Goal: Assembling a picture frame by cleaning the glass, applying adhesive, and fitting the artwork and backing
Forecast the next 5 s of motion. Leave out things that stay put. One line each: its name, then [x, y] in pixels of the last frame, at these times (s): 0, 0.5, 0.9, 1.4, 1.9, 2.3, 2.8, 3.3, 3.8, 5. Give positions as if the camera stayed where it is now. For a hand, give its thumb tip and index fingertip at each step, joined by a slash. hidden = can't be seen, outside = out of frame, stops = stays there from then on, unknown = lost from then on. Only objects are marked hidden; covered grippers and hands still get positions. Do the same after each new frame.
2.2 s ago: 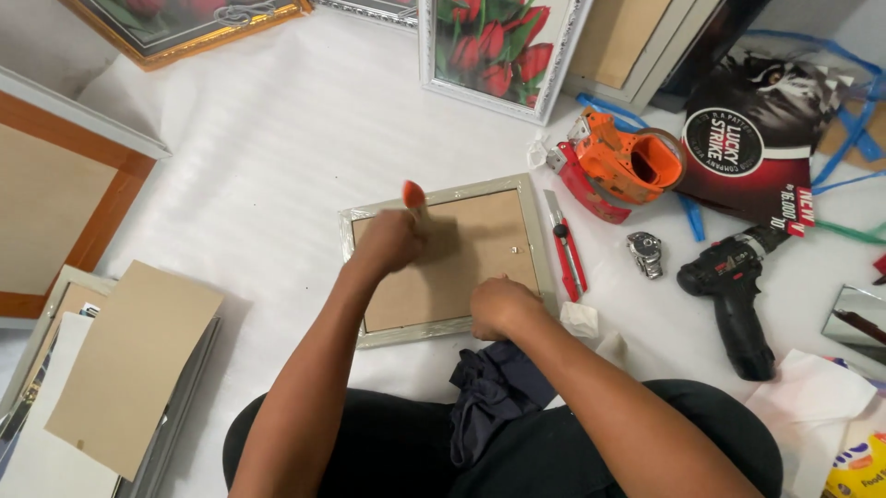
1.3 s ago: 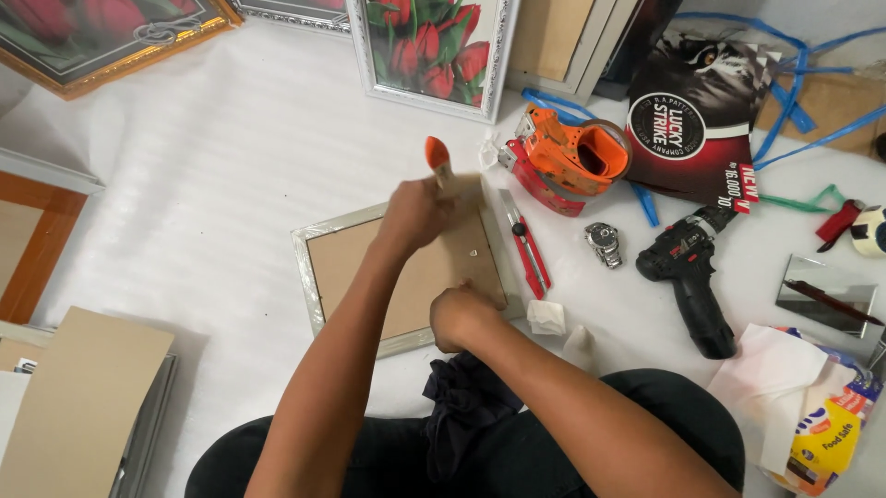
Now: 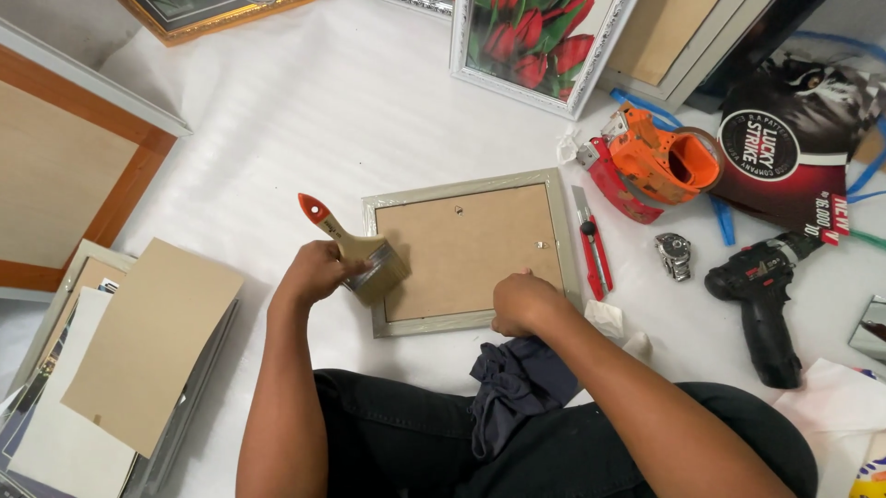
paintbrush with orange-tipped handle: [354, 255] [355, 224] [389, 285] [560, 322] [508, 194] [337, 226] [290, 240] [302, 242] stops
grey-green picture frame: [471, 255] [471, 255] [471, 255] [471, 255] [471, 255] [471, 255] [471, 255] [474, 252] [471, 252] [481, 144]
left hand: [359, 262]/[350, 262] [371, 231]/[362, 213] [397, 301]/[382, 304] [529, 323]/[528, 316] [516, 209]/[499, 219] [351, 240]/[339, 247] [301, 239]/[293, 247] [389, 265]/[382, 280] [399, 266]/[376, 256] [437, 234]/[427, 239]
right hand: [500, 321]/[519, 315] [500, 321]/[518, 317] [504, 314]/[519, 312] [569, 239]/[558, 224] [602, 218]/[584, 193] [590, 222]/[577, 196] [581, 237]/[582, 225] [552, 245]/[583, 231] [550, 260]/[586, 233] [588, 146]/[626, 67]

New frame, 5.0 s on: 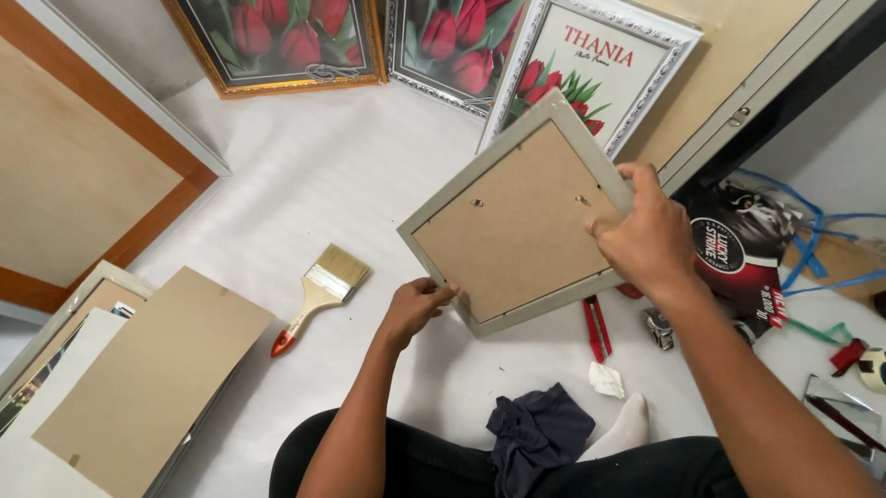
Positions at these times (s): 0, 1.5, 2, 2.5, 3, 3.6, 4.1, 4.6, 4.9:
grey-green picture frame: [519, 214] [563, 123] [569, 100] [565, 98] [419, 159] stops
stack of cardboard sheet and prints: [145, 385] [145, 385] [145, 385] [145, 385] [145, 385] [145, 385] [119, 358] [130, 351] [127, 357]
left hand: [457, 287]/[440, 294] [468, 279]/[437, 262] [470, 279]/[434, 260] [466, 278]/[432, 258] [365, 237]/[353, 233] [224, 400]/[161, 378] [149, 423]/[128, 379] [147, 422]/[132, 386] [135, 421]/[129, 388]
right hand: [591, 227]/[617, 179] [614, 108]/[605, 72] [635, 63]/[629, 19] [620, 73]/[626, 14] [386, 293]/[380, 251] [230, 367]/[280, 335] [242, 338]/[251, 319] [200, 335]/[210, 322] [197, 336]/[207, 323]

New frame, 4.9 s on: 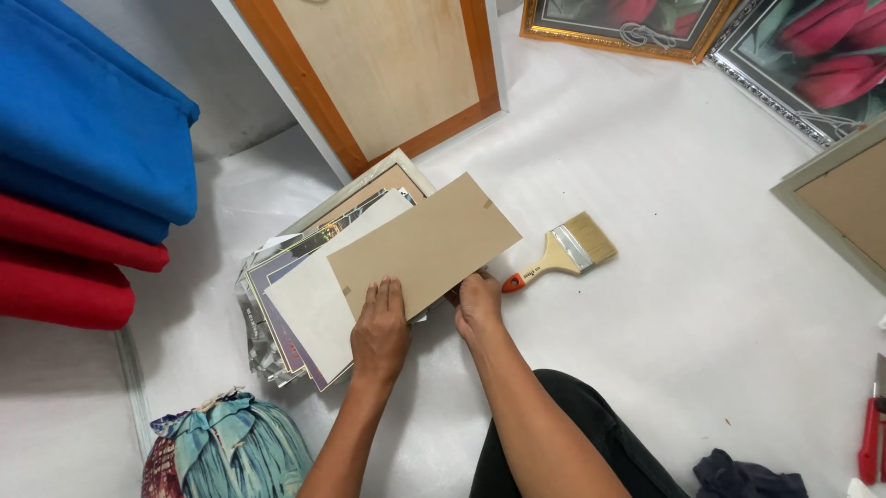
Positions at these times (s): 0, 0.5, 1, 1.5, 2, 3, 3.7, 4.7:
grey-green picture frame: [381, 180] [381, 180] [381, 180] [457, 264] [450, 262] [880, 329] [781, 330] [742, 379]
brown backing board with metal hangers: hidden hidden hidden hidden hidden [878, 330] [814, 335] [752, 382]
stack of cardboard sheet and prints: [401, 255] [391, 235] [400, 246] [396, 242] [390, 231] [427, 282] stops
left hand: [387, 308]/[394, 280] [367, 307]/[369, 277] [369, 310]/[371, 278] [359, 310]/[362, 276] [347, 306]/[350, 268] [522, 326]/[486, 284] [700, 286]/[673, 292] [675, 334]/[640, 321]
right hand: [457, 266]/[461, 258] [455, 256]/[457, 259] [435, 247]/[438, 249] [430, 249]/[432, 263] [436, 258]/[439, 262] outside outside [855, 477]/[872, 489]

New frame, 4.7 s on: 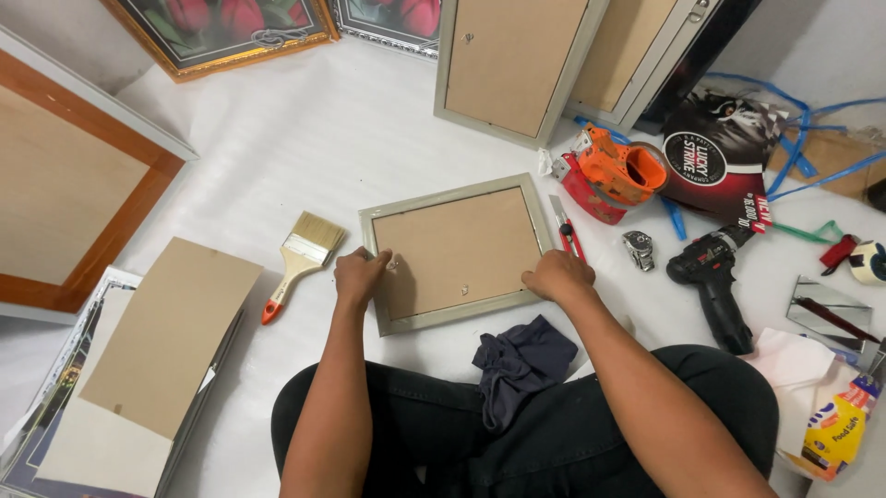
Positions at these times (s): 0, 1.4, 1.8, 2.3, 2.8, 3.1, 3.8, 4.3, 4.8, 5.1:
grey-green picture frame: [458, 253] [472, 268] stops
brown backing board with metal hangers: [458, 253] [472, 268] [472, 268] [472, 268] [472, 268] [472, 268] [472, 268] [463, 270] [472, 264] [472, 264]
red utility knife: [568, 232] [577, 228] [579, 209] [569, 215] [569, 235] [575, 246] [586, 275] [438, 254] [408, 259] [409, 296]
left hand: [392, 255]/[374, 260] [395, 275]/[370, 274] [394, 274]/[371, 277] [394, 275]/[372, 278] [393, 274]/[371, 276] [392, 275]/[370, 277] [392, 272]/[371, 275] [393, 281]/[367, 277] [377, 271]/[370, 275] [385, 272]/[367, 274]
right hand: [531, 276]/[551, 273] [595, 231]/[597, 228] [588, 218]/[585, 206] [575, 223]/[574, 210] [571, 238]/[565, 224] [579, 250]/[572, 236] [589, 271]/[583, 266] [436, 262]/[423, 247] [391, 267]/[385, 256] [395, 312]/[387, 300]

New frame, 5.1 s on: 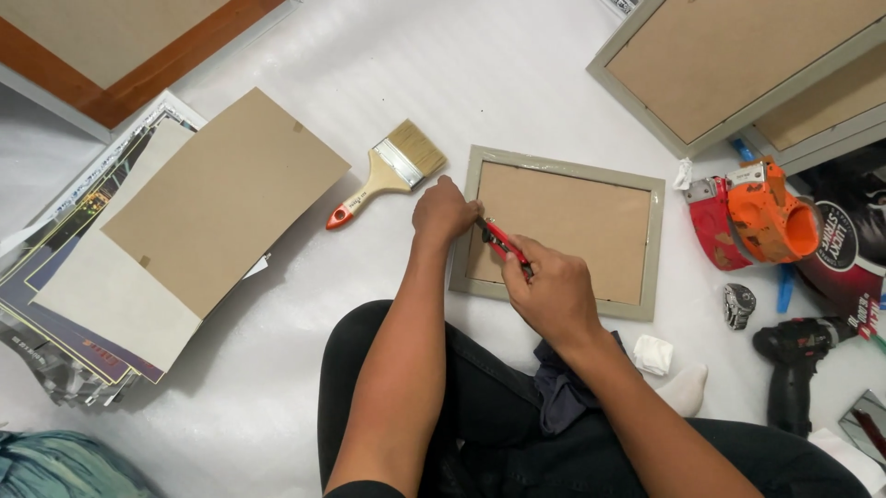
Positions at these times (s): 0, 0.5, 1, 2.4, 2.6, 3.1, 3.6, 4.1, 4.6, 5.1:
red utility knife: [504, 242] [509, 290] [572, 268] [640, 272] [650, 283] [644, 214] [560, 159] [633, 176] [740, 218] [739, 290]
left hand: [475, 203]/[449, 196] [476, 214]/[448, 194] [483, 232]/[454, 201] [491, 241]/[464, 203] [489, 237]/[464, 201] [494, 237]/[467, 203] [489, 237]/[466, 201] [487, 236]/[466, 200] [493, 235]/[464, 195] [492, 222]/[463, 197]
right hand: [512, 259]/[505, 241] [518, 301]/[510, 286] [621, 286]/[595, 264] [689, 274]/[655, 263] [698, 280]/[662, 270] [696, 234]/[674, 210] [609, 164]/[583, 149] [680, 188]/[659, 169] [791, 234]/[768, 211] [772, 314]/[759, 294]

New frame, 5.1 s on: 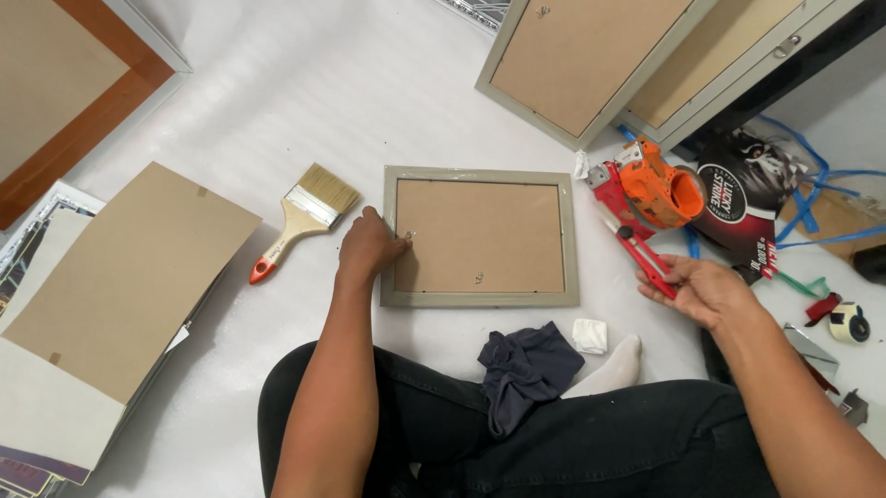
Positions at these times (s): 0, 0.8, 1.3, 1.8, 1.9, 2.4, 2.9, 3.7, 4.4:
grey-green picture frame: [479, 237] [479, 237] [487, 240] [486, 254] stops
brown backing board with metal hangers: [479, 237] [479, 237] [487, 240] [487, 253] stops
red utility knife: [642, 257] [597, 229] stops
left hand: [408, 243]/[377, 226] [405, 243]/[398, 235] [409, 236]/[384, 227] [415, 256]/[399, 258] [409, 256]/[400, 259] [401, 256]/[402, 260] [400, 256]/[402, 259] [406, 257]/[404, 255] [420, 247]/[418, 253]
right hand: [672, 273]/[660, 257] [573, 266]/[572, 256] [566, 260]/[582, 246] [577, 258]/[577, 252] [577, 258]/[578, 251] [573, 259]/[578, 256] [570, 249]/[579, 252] stops

